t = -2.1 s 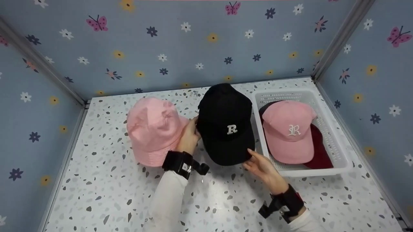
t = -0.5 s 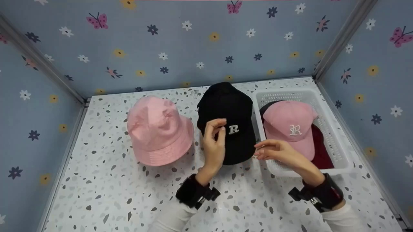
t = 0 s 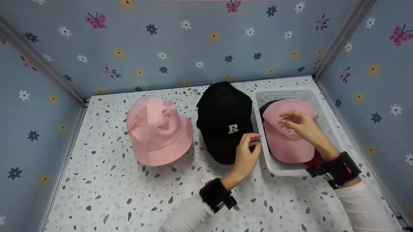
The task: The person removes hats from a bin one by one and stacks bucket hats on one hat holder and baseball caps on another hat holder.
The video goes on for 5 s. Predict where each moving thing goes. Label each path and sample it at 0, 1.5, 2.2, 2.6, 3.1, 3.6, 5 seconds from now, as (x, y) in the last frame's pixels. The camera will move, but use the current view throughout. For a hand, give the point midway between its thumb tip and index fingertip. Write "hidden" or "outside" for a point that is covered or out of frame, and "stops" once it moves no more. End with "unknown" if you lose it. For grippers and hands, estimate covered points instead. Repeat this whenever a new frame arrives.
pink baseball cap with white R logo: (289, 130) (289, 130) (289, 130) (288, 132) (289, 132) (289, 129) (295, 116)
left hand: (255, 136) (267, 153) (268, 154) (267, 154) (266, 154) (267, 155) (257, 146)
right hand: (276, 116) (294, 98) (293, 107) (293, 109) (295, 109) (298, 108) (322, 98)

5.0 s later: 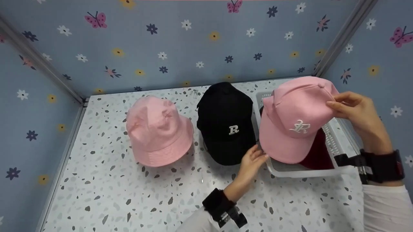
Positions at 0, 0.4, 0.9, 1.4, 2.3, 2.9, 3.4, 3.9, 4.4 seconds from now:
pink baseball cap with white R logo: (296, 118) (290, 120) (287, 121) (279, 114) (264, 99) (251, 96) (245, 97) stops
left hand: (257, 147) (257, 146) (254, 147) (247, 142) (235, 133) (227, 130) (221, 131) (198, 100) (199, 83)
right hand: (323, 99) (320, 102) (319, 100) (316, 92) (295, 106) (269, 120) stops

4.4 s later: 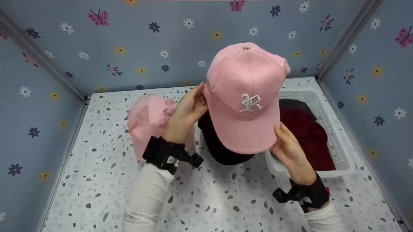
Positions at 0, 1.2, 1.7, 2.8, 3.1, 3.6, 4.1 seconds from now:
pink baseball cap with white R logo: (245, 97) (233, 103) (231, 111) (229, 118) stops
left hand: (201, 82) (195, 85) (196, 93) (198, 104) stops
right hand: (269, 120) (258, 124) (254, 129) (250, 137) (251, 137) (255, 106) (248, 101)

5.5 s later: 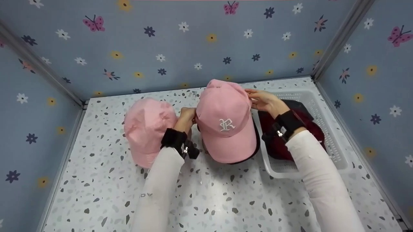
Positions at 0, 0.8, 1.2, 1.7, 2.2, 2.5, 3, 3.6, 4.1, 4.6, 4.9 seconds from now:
left hand: (192, 109) (193, 106) (191, 107) (192, 109) (192, 111) (192, 116) (193, 118) (195, 125) (198, 137) (199, 138) (196, 134)
right hand: (240, 90) (239, 94) (239, 100) (239, 103) (241, 105) (242, 106) (243, 106) (249, 121) (248, 137) (245, 140) (246, 135)

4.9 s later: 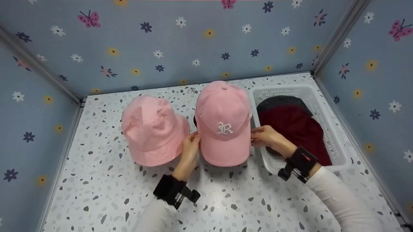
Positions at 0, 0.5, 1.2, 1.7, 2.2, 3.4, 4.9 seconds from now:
left hand: (195, 131) (193, 116) (192, 111) (193, 112) (192, 103) (192, 99) (197, 99)
right hand: (245, 131) (246, 111) (245, 109) (239, 99) (240, 96) (242, 101) (234, 96)

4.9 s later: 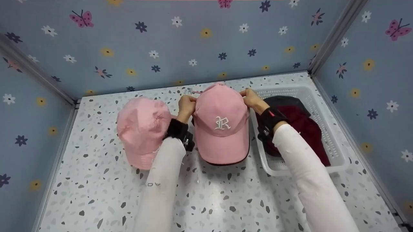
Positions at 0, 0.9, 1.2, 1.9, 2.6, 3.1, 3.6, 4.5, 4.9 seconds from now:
left hand: (194, 99) (194, 102) (193, 101) (188, 92) (211, 97) (245, 123) (257, 141) (260, 155) (261, 156)
right hand: (232, 97) (233, 97) (235, 94) (243, 89) (261, 90) (278, 91) (287, 95) (290, 105) (288, 110)

